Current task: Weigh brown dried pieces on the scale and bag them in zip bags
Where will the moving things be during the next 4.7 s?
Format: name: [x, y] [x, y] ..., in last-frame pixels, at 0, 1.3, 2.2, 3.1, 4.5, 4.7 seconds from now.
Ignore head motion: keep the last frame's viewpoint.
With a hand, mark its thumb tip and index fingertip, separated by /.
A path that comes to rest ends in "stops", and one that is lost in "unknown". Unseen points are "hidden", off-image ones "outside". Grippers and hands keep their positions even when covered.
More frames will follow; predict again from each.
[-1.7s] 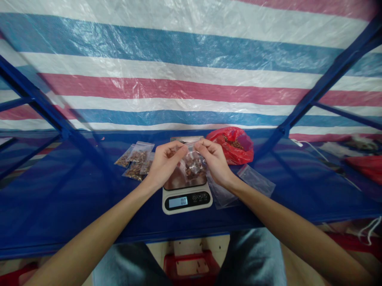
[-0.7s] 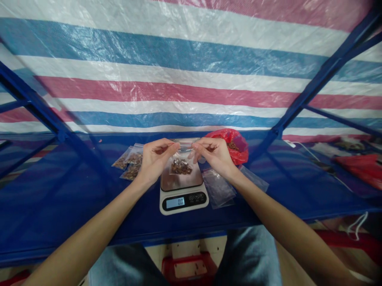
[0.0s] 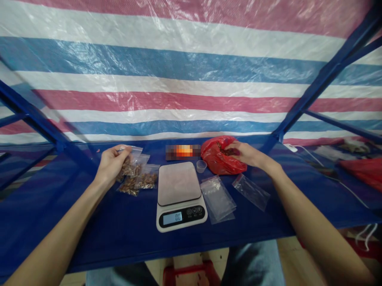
clear zip bag filled with brown pieces: [131, 163] [139, 170] stops
left hand: [134, 149]/[130, 156] [138, 159]/[140, 155] [136, 156]/[140, 158] [133, 154]/[139, 159] stops
right hand: [227, 156]/[223, 153] [228, 153]/[221, 153] [201, 160]/[198, 161] [235, 153]/[226, 152] [218, 148]/[209, 148] [219, 147]/[215, 150]

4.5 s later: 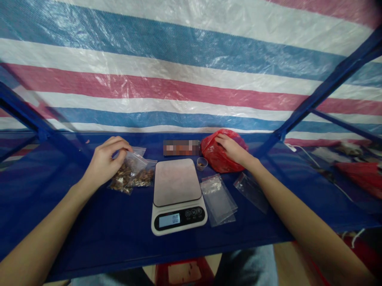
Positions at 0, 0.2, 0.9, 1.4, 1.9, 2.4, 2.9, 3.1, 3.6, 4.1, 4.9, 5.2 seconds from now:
right hand: [219, 144]/[209, 144] [221, 143]/[216, 147] [207, 150]/[203, 152] [200, 160]/[196, 164] [202, 159]/[198, 163] [202, 158]/[197, 164] [195, 160]/[193, 155] [199, 153]/[194, 154] [223, 150]/[218, 150] [222, 147]/[216, 150] [227, 139]/[221, 141] [207, 151]/[203, 152]

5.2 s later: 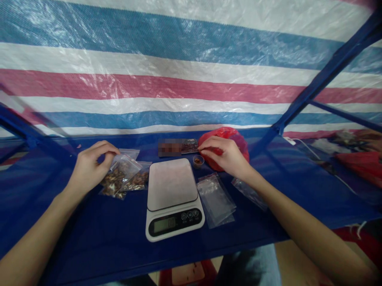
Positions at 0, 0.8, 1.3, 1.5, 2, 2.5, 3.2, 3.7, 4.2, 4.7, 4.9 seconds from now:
left hand: [113, 152]/[120, 156] [114, 152]/[121, 156] [114, 152]/[121, 157] [114, 152]/[121, 157] [115, 152]/[121, 157] [115, 153]/[122, 157] [116, 153]/[122, 158] [116, 154]/[123, 158] [111, 150]/[117, 151] [105, 149]/[109, 148] [109, 150]/[112, 149]
right hand: [202, 150]/[199, 151] [228, 142]/[224, 140] [234, 143]/[225, 143] [230, 138]/[223, 138] [199, 157]/[194, 156] [198, 153]/[194, 155] [188, 158]/[187, 161] [205, 152]/[203, 154] [224, 149]/[220, 147] [227, 146]/[224, 148] [223, 152]/[220, 147]

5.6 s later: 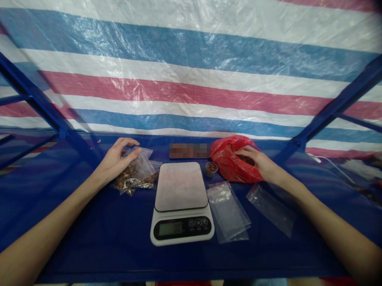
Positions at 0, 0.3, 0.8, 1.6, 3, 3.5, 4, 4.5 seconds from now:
left hand: [141, 149]/[139, 145] [147, 156]/[145, 147] [141, 152]/[142, 147] [138, 152]/[142, 148] stops
right hand: [235, 163]/[230, 155] [238, 158]/[234, 157] [243, 153]/[238, 155] [242, 152]/[239, 153] [238, 144]/[237, 143] [214, 161]/[208, 160] [213, 162]/[208, 161] [212, 164]/[207, 165]

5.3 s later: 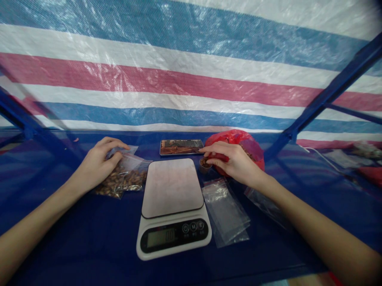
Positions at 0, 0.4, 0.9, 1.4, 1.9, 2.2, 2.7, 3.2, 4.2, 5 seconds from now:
right hand: [208, 157]/[199, 152] [209, 157]/[199, 155] [216, 148]/[210, 150] [233, 149]/[227, 148] [235, 148]/[227, 150] [238, 143]/[231, 145] [209, 155]/[203, 160] [206, 161]/[202, 161] [218, 147]/[210, 147] outside/[216, 267]

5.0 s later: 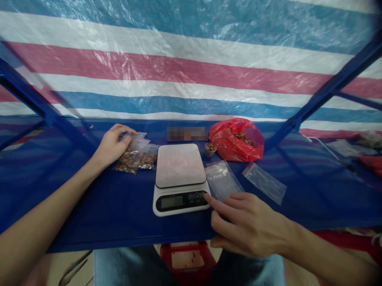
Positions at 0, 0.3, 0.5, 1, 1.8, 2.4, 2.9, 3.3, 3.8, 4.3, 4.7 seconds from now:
small clear plastic cup: [210, 149] [210, 149] [210, 149] [210, 147] [186, 159] [186, 159] [186, 159] [186, 159] [185, 158] [184, 146] [178, 144]
empty clear zip bag: [224, 180] [224, 180] [224, 180] [224, 180] [225, 185] [209, 122] [198, 120] [188, 135] [179, 149] [174, 158] [174, 160]
left hand: [131, 136]/[137, 135] [130, 136]/[136, 135] [131, 137]/[137, 135] [130, 136]/[137, 135] [124, 130]/[134, 132] [191, 121]/[195, 95] [192, 120]/[210, 115] [185, 129]/[198, 127] [170, 137]/[173, 138] [172, 147]/[172, 145] [169, 146]/[170, 144]
right hand: [210, 241]/[215, 223] [201, 219]/[212, 218] [220, 170]/[225, 178] [208, 151]/[206, 132] [216, 174]/[214, 162] [228, 119]/[222, 123] [209, 124]/[190, 127] [189, 145]/[179, 147] [186, 167]/[186, 147] [181, 156]/[180, 144] [177, 154]/[179, 142]

